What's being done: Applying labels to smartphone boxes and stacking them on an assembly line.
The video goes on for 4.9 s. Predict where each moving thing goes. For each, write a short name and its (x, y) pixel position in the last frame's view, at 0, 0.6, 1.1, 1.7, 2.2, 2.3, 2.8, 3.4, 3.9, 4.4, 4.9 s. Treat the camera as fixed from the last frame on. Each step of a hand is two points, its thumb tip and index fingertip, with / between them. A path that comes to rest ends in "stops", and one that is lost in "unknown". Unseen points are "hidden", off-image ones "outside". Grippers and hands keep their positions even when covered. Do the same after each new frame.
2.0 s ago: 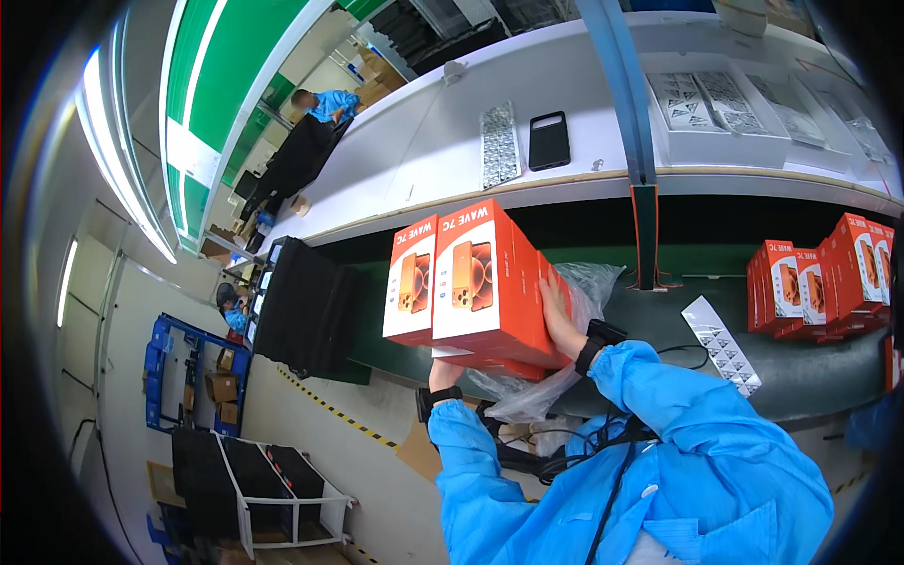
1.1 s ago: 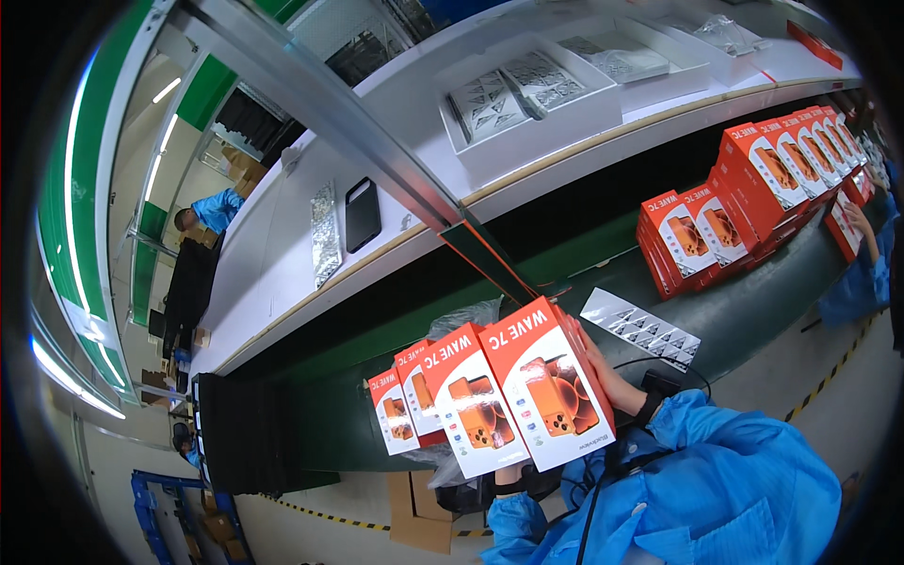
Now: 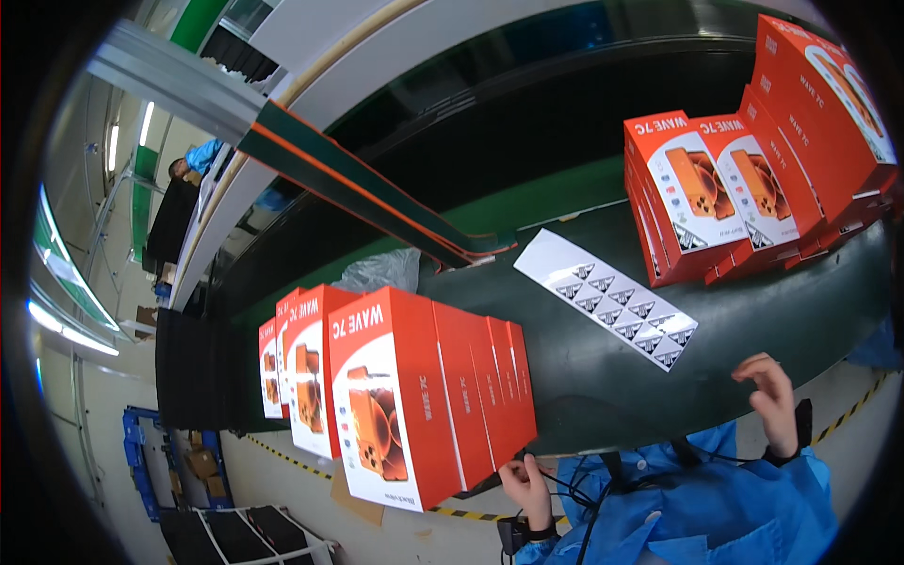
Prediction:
red and white WAVE 7C phone box: (379, 403) (379, 403) (379, 403) (379, 403) (379, 403) (379, 403) (412, 368) (677, 399) (663, 352) (678, 381) (678, 381)
red and white WAVE 7C phone box: (311, 374) (311, 374) (311, 374) (311, 374) (311, 374) (311, 374) (322, 362) (565, 391) (580, 355) (594, 406) (594, 406)
white sheet of triangular labels: (606, 299) (606, 299) (606, 299) (601, 300) (591, 333) (556, 343) (509, 336) (726, 356) (718, 334) (760, 396) (599, 490)
left hand: (529, 458)/(510, 451) (541, 436)/(518, 442) (570, 447)/(550, 454) (438, 481)/(433, 474) (302, 433)/(314, 401) (303, 421)/(324, 388) (335, 406)/(351, 378) (531, 433)/(539, 397) (542, 400)/(540, 368) (536, 489)/(524, 452) (600, 534)/(586, 503)
right hand: (753, 395)/(743, 375) (659, 444)/(654, 418) (709, 460)/(699, 452) (652, 329)/(669, 285) (621, 343)/(581, 332) (584, 344)/(540, 329) (496, 374)/(466, 359) (711, 386)/(681, 369) (697, 358)/(670, 344) (755, 414)/(751, 380) (647, 560)/(641, 532)

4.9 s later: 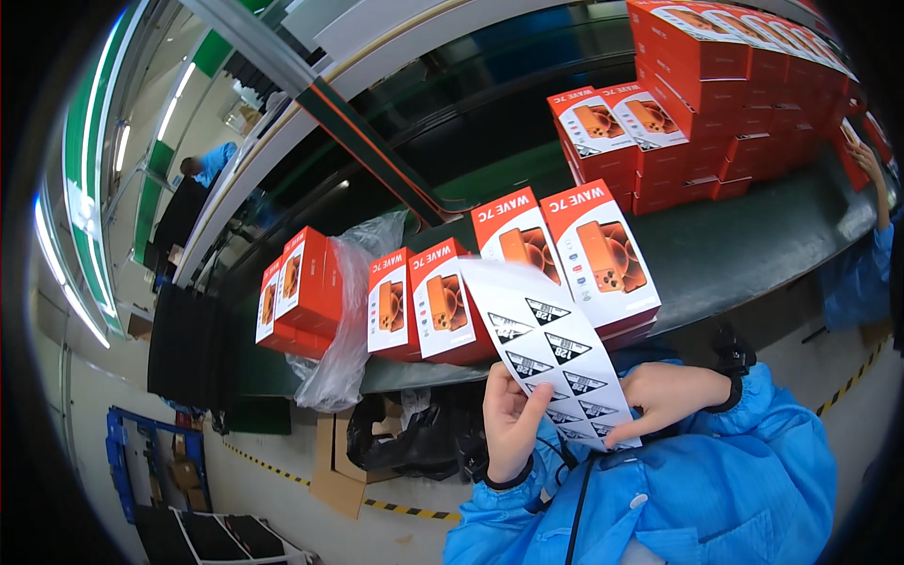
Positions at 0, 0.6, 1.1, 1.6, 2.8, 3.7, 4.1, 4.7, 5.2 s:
white sheet of triangular labels: (544, 350) (542, 362) (539, 364) (505, 362) (529, 323) (486, 367) (467, 369) (443, 390) (454, 404)
black triangular label: hidden hidden (580, 369) (591, 322) (580, 309) (580, 309) (580, 309) (580, 309) (602, 237)
black triangular label: hidden hidden hidden hidden hidden (531, 387) (528, 374) (530, 341) (579, 122)
left hand: (549, 389)/(531, 356) (575, 394)/(530, 369) (576, 384)/(556, 371) (523, 388)/(496, 374) (534, 389)/(516, 381) (540, 392)/(517, 391) (506, 394)/(492, 388) (482, 395)/(476, 395) (442, 428)/(431, 399)
right hand: (614, 439)/(603, 415) (603, 378)/(606, 362) (593, 376)/(593, 358) (603, 317)/(610, 313) (572, 328)/(582, 304) (535, 373)/(540, 359) (528, 358)/(530, 347) (519, 318)/(532, 317) (553, 315)/(554, 282)

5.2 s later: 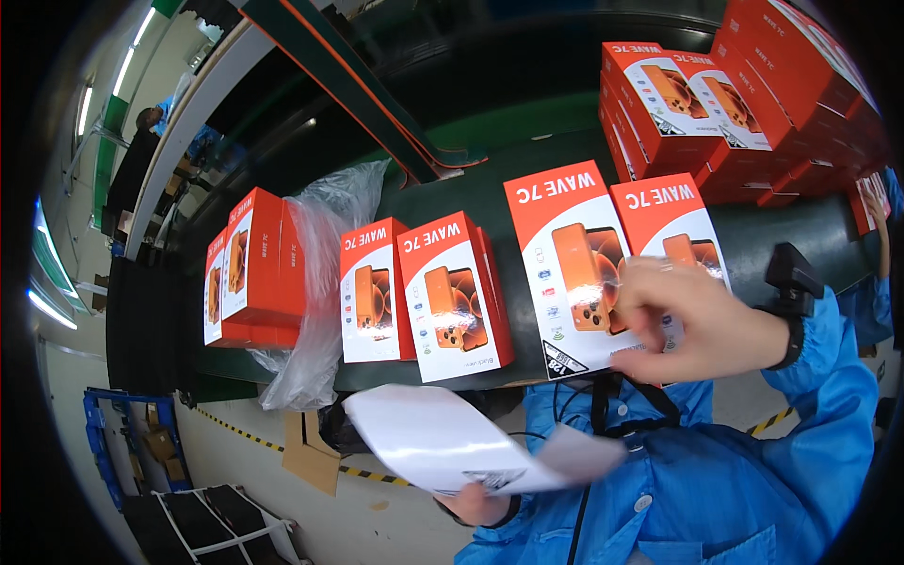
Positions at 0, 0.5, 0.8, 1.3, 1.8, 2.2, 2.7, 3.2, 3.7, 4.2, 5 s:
red and white WAVE 7C phone box: (675, 251) (688, 271) (727, 84) (745, 74) stops
red and white WAVE 7C phone box: (576, 268) (577, 246) (648, 43) (675, 62) stops
white sheet of triangular labels: (466, 445) (548, 352) (647, 141) (670, 161) (603, 358) (556, 412) (553, 367) (536, 384) (532, 386) (576, 386) (502, 414)
black triangular label: (714, 278) (734, 188) (739, 144) (755, 109) stops
black triangular label: hidden hidden hidden hidden hidden (641, 420) (640, 412) (653, 372) (651, 374) (659, 374) (659, 374)
left hand: (459, 486)/(438, 445) (526, 361)/(523, 320) (593, 114)/(612, 104) (657, 103)/(655, 98) (646, 409)/(597, 377) (619, 424)/(595, 416) (592, 414)/(574, 404) (573, 424)/(554, 416) (568, 427)/(539, 410) (595, 448)/(576, 439) (590, 429)/(567, 419)
right hand: (629, 372)/(639, 329) (696, 379)/(738, 276) (778, 185)/(779, 121) (769, 161)/(771, 133) (685, 395)/(692, 384) (653, 420)/(654, 400) (661, 407)/(666, 393) (664, 366)/(670, 365) (660, 371)/(670, 358) (639, 396)/(655, 373) (603, 426)/(601, 413)

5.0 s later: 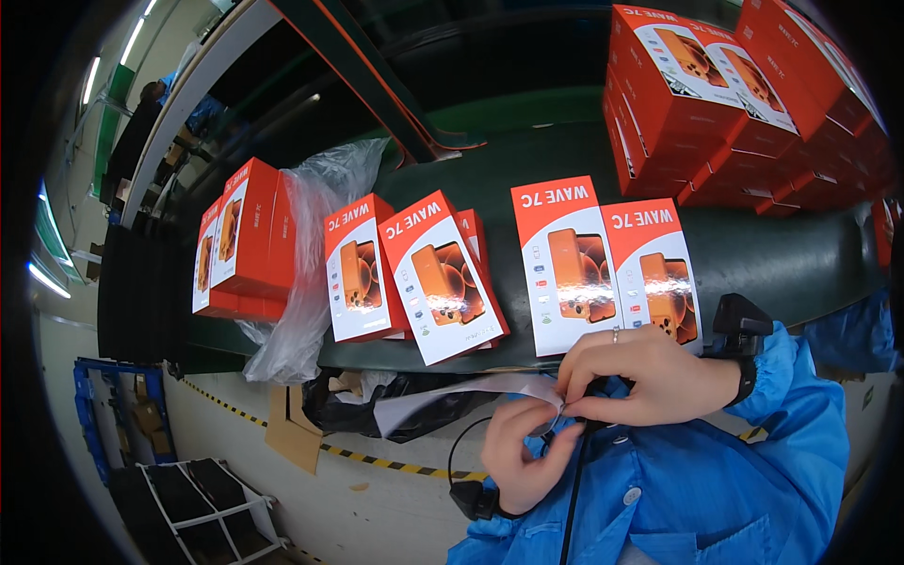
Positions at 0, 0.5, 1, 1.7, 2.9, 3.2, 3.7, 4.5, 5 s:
red and white WAVE 7C phone box: (653, 278) (653, 278) (653, 278) (656, 287) (777, 66) (777, 66) (777, 66) (777, 66) hidden
red and white WAVE 7C phone box: (568, 267) (568, 267) (568, 267) (561, 260) (708, 38) (708, 38) (708, 38) (708, 38) hidden
white sheet of triangular labels: (480, 391) (436, 393) (435, 389) (555, 343) (643, 311) (585, 340) (556, 367) (516, 359) (511, 387)
black triangular label: (561, 407) (548, 343) (546, 345) hidden (703, 54) (703, 54) (703, 54) hidden hidden
black triangular label: hidden hidden hidden hidden hidden hidden (623, 384) (622, 361) (619, 363)
left hand: (568, 415)/(546, 402) (457, 413)/(444, 404) (464, 413)/(448, 401) (514, 355)/(523, 326) (642, 329)/(622, 284) (614, 381)/(575, 338) (606, 397)/(595, 381) (548, 394)/(537, 384) unknown
right hand: (580, 411)/(580, 397) (566, 338)/(576, 341) (565, 340)/(579, 335) (650, 394)/(688, 306) (708, 339)/(693, 327) (644, 371)/(654, 358) (632, 389)/(636, 368) (632, 362)/(635, 358) (630, 361)/(635, 358)

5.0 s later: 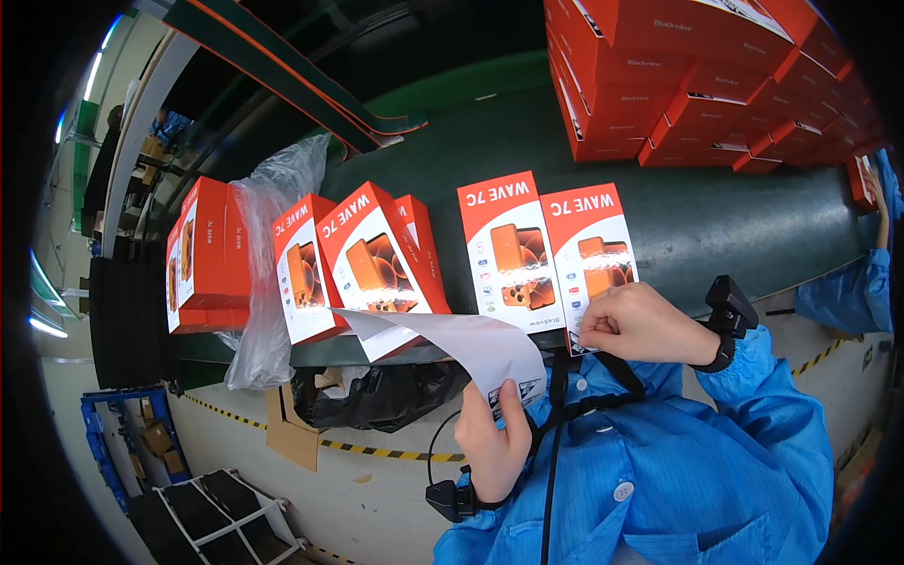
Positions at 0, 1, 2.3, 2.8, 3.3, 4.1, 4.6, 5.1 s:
red and white WAVE 7C phone box: (593, 263) (593, 263) (593, 263) (593, 267) (697, 282) hidden hidden hidden
red and white WAVE 7C phone box: (511, 254) (511, 254) (511, 254) (514, 254) (577, 277) outside stops
short stack of red WAVE 7C phone boxes: (377, 267) (377, 267) (377, 267) (377, 267) (377, 267) (377, 267) (377, 267) (506, 274)
short stack of red WAVE 7C phone boxes: (304, 271) (304, 271) (304, 271) (304, 271) (304, 271) (304, 271) (304, 271) (408, 262)
white sheet of triangular labels: (454, 378) (444, 437) (408, 401) (480, 363) (540, 388) (519, 53) (300, 327) (392, 319)
black triangular label: (578, 343) hidden (582, 349) (586, 344) (673, 403) (779, 156) outside outside
black triangular label: hidden (527, 402) (502, 332) hidden hidden hidden outside outside
right hand: (588, 341)/(596, 337) (543, 412)/(527, 389) (506, 329)/(518, 322) (612, 308)/(625, 269) (714, 412)/(766, 307) (795, 102)/(817, 71) (466, 317)/(470, 257) (540, 320)/(543, 247)

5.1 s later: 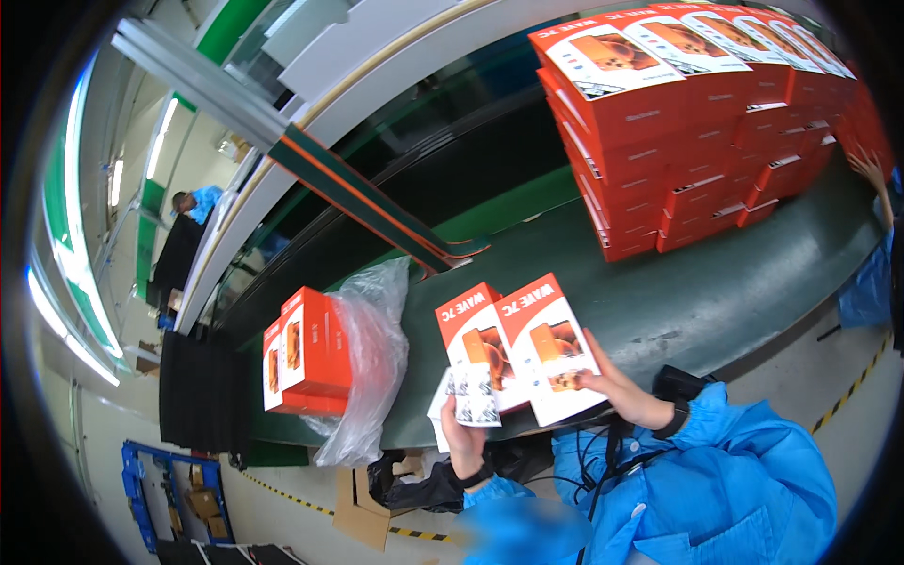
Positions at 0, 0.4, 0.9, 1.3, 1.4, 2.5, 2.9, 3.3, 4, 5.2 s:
short stack of red WAVE 7C phone boxes: (551, 350) (589, 315) (546, 232) (552, 233) (556, 227) (591, 251) (613, 283) (614, 287) (600, 274) (600, 274)
short stack of red WAVE 7C phone boxes: (480, 350) (517, 329) (487, 240) (499, 230) (504, 225) (530, 258) (552, 299) stops
white sheet of triangular labels: (468, 398) (502, 379) (477, 279) (483, 267) (485, 265) (522, 303) (540, 357) (517, 354) (473, 375) (459, 396)
black triangular label: hidden hidden hidden hidden hidden hidden hidden hidden (552, 379) (546, 359)
left hand: (449, 396)/(461, 375) (485, 380)/(495, 353) (461, 278)/(477, 261) (467, 264)/(485, 249) (471, 261)/(489, 245) (497, 303)/(513, 285) (520, 350)/(531, 333) (535, 378)/(513, 350) (548, 389)/(524, 382) (493, 412)/(476, 409)
right hand: (580, 381)/(579, 329) (615, 343)/(606, 294) (570, 231)/(557, 227) (579, 235)/(571, 233) (583, 232)/(575, 226) (615, 268)/(607, 245) (648, 301)/(633, 280) (646, 310)/(635, 274) (567, 383)/(559, 363) (552, 354)/(559, 353)

